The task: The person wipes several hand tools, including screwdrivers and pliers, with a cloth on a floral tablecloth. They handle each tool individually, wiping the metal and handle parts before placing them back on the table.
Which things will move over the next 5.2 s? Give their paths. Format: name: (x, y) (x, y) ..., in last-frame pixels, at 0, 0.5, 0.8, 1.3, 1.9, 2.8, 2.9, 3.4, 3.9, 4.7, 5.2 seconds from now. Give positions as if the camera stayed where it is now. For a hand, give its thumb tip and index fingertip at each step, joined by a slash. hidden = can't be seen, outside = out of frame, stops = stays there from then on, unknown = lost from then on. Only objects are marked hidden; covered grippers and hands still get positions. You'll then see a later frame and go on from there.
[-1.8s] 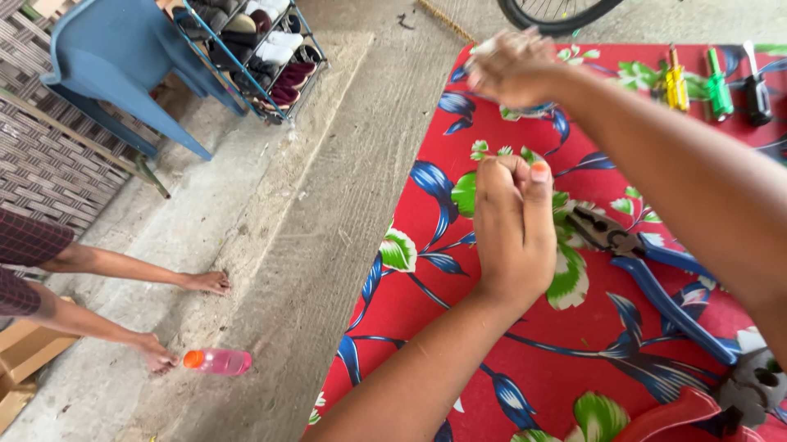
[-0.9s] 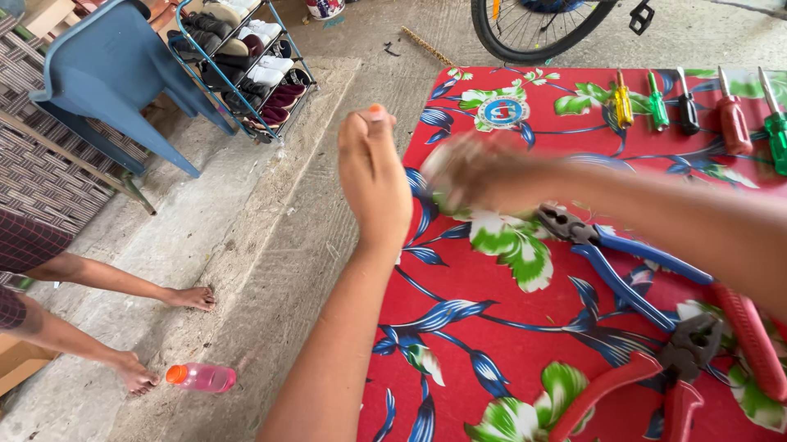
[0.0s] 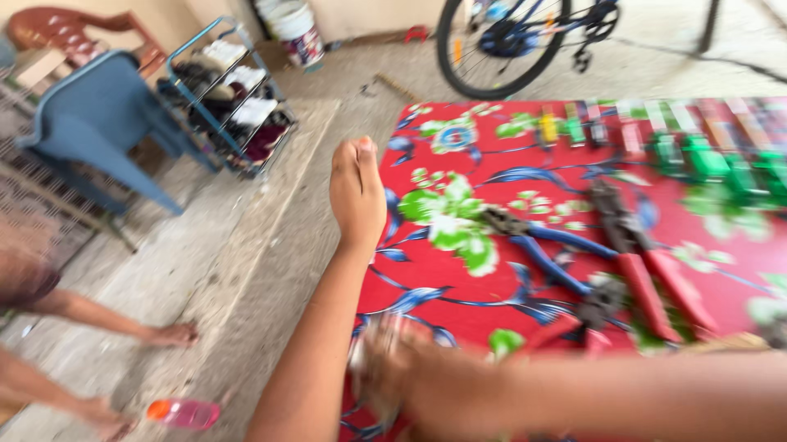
beige wiping cloth: (366, 356) (670, 353) outside outside outside (777, 328) (786, 334) (783, 328) outside (786, 298) outside
worn tan-handled pliers: hidden (724, 418) outside outside outside (455, 152) (462, 156) (495, 117) (499, 124) stops
red-handled bolt cutter: (630, 246) (630, 246) (630, 246) (630, 246) (630, 246) (630, 246) (630, 246) (630, 246) (630, 246) (678, 224) outside
left hand: (364, 147)/(370, 150) (564, 253)/(556, 243) outside/(785, 353) outside (753, 297)/(773, 284) (465, 174)/(455, 181) (477, 167)/(463, 171) (498, 142)/(492, 121) (504, 127)/(497, 110) (757, 315)/(703, 243) outside/(752, 272)
right hand: (420, 435)/(379, 375) (717, 376)/(659, 343) outside outside outside (769, 322)/(747, 298) (773, 322)/(750, 295) outside/(753, 286) outside/(760, 294) outside/(765, 277) outside/(785, 263)

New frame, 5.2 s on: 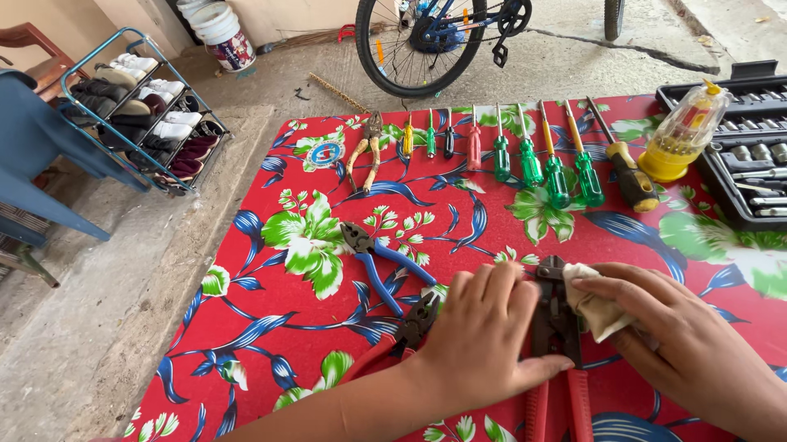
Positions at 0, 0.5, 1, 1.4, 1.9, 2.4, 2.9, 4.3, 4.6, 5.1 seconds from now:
beige wiping cloth: (595, 307) (574, 319) (577, 313) (593, 303) (615, 267) (711, 280) (689, 318) (673, 298) (640, 285) (670, 296)
red-handled bolt cutter: (557, 338) (561, 356) (547, 337) (550, 332) (570, 330) (608, 351) (591, 342) (575, 344) (572, 334) (581, 320)
left hand: (568, 370)/(531, 297) (560, 402)/(511, 367) (545, 345)/(550, 343) (548, 368)/(556, 346) (552, 374)/(573, 340) (544, 398)/(578, 380) (543, 376)/(585, 350) (559, 398)/(550, 326) (555, 374)/(548, 308) (550, 362)/(550, 294)
right hand: (608, 338)/(582, 280) (592, 357)/(552, 294) (587, 357)/(559, 294) (612, 315)/(590, 276) (631, 306)/(606, 271) (727, 232)/(684, 233) (677, 269)/(672, 287) (703, 292)/(684, 274) (639, 330)/(623, 308) (712, 261)/(683, 255)

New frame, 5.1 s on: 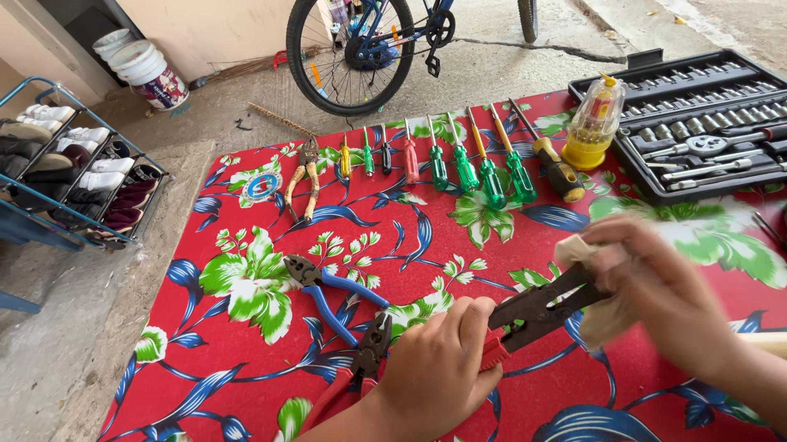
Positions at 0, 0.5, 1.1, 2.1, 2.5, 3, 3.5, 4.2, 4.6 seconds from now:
beige wiping cloth: (593, 289) (651, 286) (607, 350) (594, 397) (592, 338) (482, 369) (593, 290) (587, 309) (613, 326)
red-handled bolt cutter: (523, 323) (536, 314) (557, 308) (498, 313) (491, 317) (475, 304) (453, 286) (498, 292) (300, 200)
left hand: (497, 372)/(485, 305) (515, 374)/(489, 311) (538, 395)/(522, 280) (442, 281)/(464, 291) (447, 284)/(469, 289) (431, 273)/(448, 282) (405, 257)/(424, 260) (487, 320)/(498, 314) (304, 182)/(313, 173)
right hand: (621, 250)/(598, 247) (651, 219)/(615, 236) (576, 302)/(552, 293) (554, 320)/(555, 358) (565, 350)/(568, 289) (521, 424)/(483, 394) (582, 304)/(578, 265) (569, 305)/(557, 322) (603, 268)/(583, 289)

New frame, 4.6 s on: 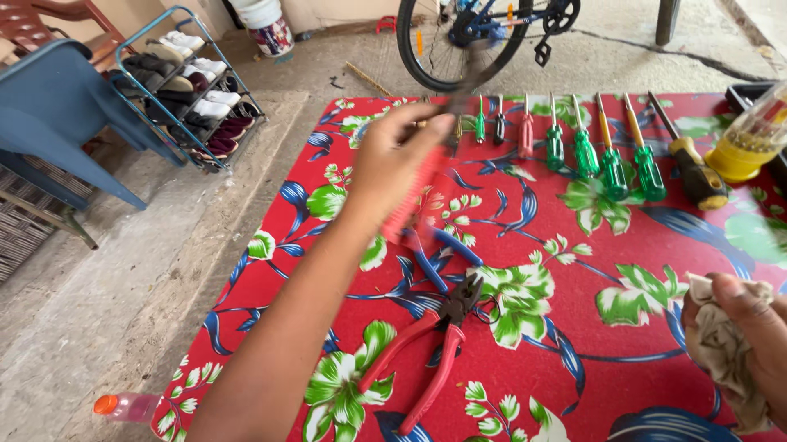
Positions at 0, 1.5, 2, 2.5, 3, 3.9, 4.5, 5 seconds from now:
beige wiping cloth: (723, 344) (699, 351) (686, 344) (675, 335) (728, 382) (705, 325) (730, 336) (755, 324)
red-handled bolt cutter: (440, 135) (375, 109) (367, 129) stops
blue-handled pliers: (424, 241) (424, 241) (426, 236) (492, 209) (652, 291) (664, 277) stops
left hand: (448, 118)/(451, 114) (394, 132)/(374, 122) (432, 249)/(437, 220) (491, 212)/(496, 185) (648, 335)/(653, 338) (623, 310)/(616, 327) (632, 317)/(615, 334) (630, 315)/(612, 331)
right hand: (729, 281)/(694, 298) (693, 309)/(682, 336) (673, 295)/(648, 307) (682, 286)/(635, 281) (677, 306)/(658, 316) (737, 277)/(690, 291) (727, 337)/(704, 310) (722, 336)/(708, 306)

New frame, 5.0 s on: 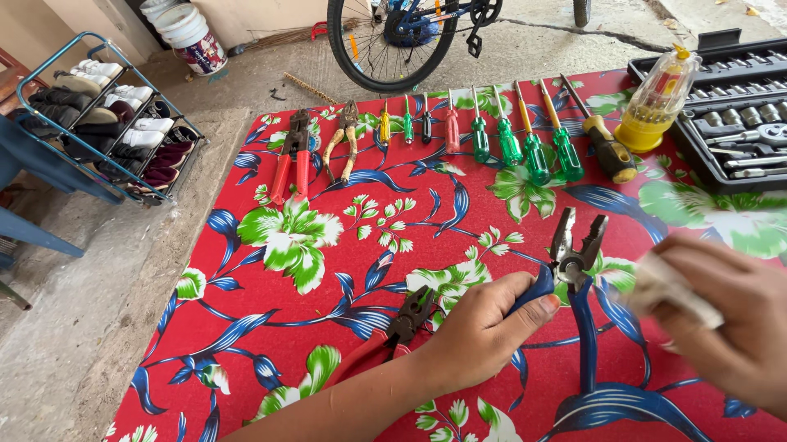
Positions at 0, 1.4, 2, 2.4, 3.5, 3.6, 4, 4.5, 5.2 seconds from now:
beige wiping cloth: (664, 291) hidden outside outside outside outside (707, 434) outside (542, 440)
blue-handled pliers: (572, 268) (577, 264) (571, 265) (575, 268) (566, 258) (566, 258) (550, 257) (552, 250) (538, 208)
left hand: (552, 303)/(541, 319) (543, 293)/(538, 320) (545, 294)/(543, 323) (551, 294)/(544, 323) (545, 284)/(539, 312) (546, 284)/(540, 312) (534, 281)/(532, 306) (541, 274)/(535, 300) (515, 243)/(514, 275)
right hand: (640, 307)/(624, 280) (638, 277)/(610, 261) outside outside outside outside outside/(678, 438) outside outside/(476, 410)

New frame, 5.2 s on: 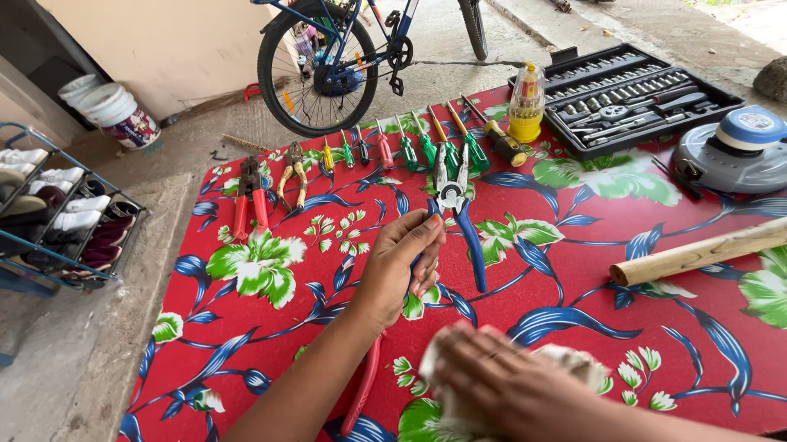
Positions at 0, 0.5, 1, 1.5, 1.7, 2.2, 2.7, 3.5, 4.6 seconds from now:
beige wiping cloth: (492, 374) (651, 406) (518, 278) (521, 292) (522, 285) (513, 276) (519, 294) (506, 292) (527, 274)
blue-handled pliers: (450, 195) (468, 214) (473, 215) (486, 234) (487, 237) (474, 232) (484, 243) (432, 226) (501, 222)
left hand: (431, 218)/(438, 243) (447, 235)/(454, 259) (451, 234)/(460, 257) (472, 258)/(471, 282) (476, 258)/(476, 280) (466, 253)/(472, 259) (466, 258)/(469, 250) (449, 252)/(466, 242) (489, 269)/(477, 269)
right hand: (466, 429)/(436, 364) (606, 433)/(559, 389) (525, 216)/(492, 241) (518, 236)/(504, 284) (518, 241)/(504, 284) (508, 244)/(487, 281) (516, 257)/(525, 297) (501, 256)/(479, 249) (513, 256)/(513, 258)

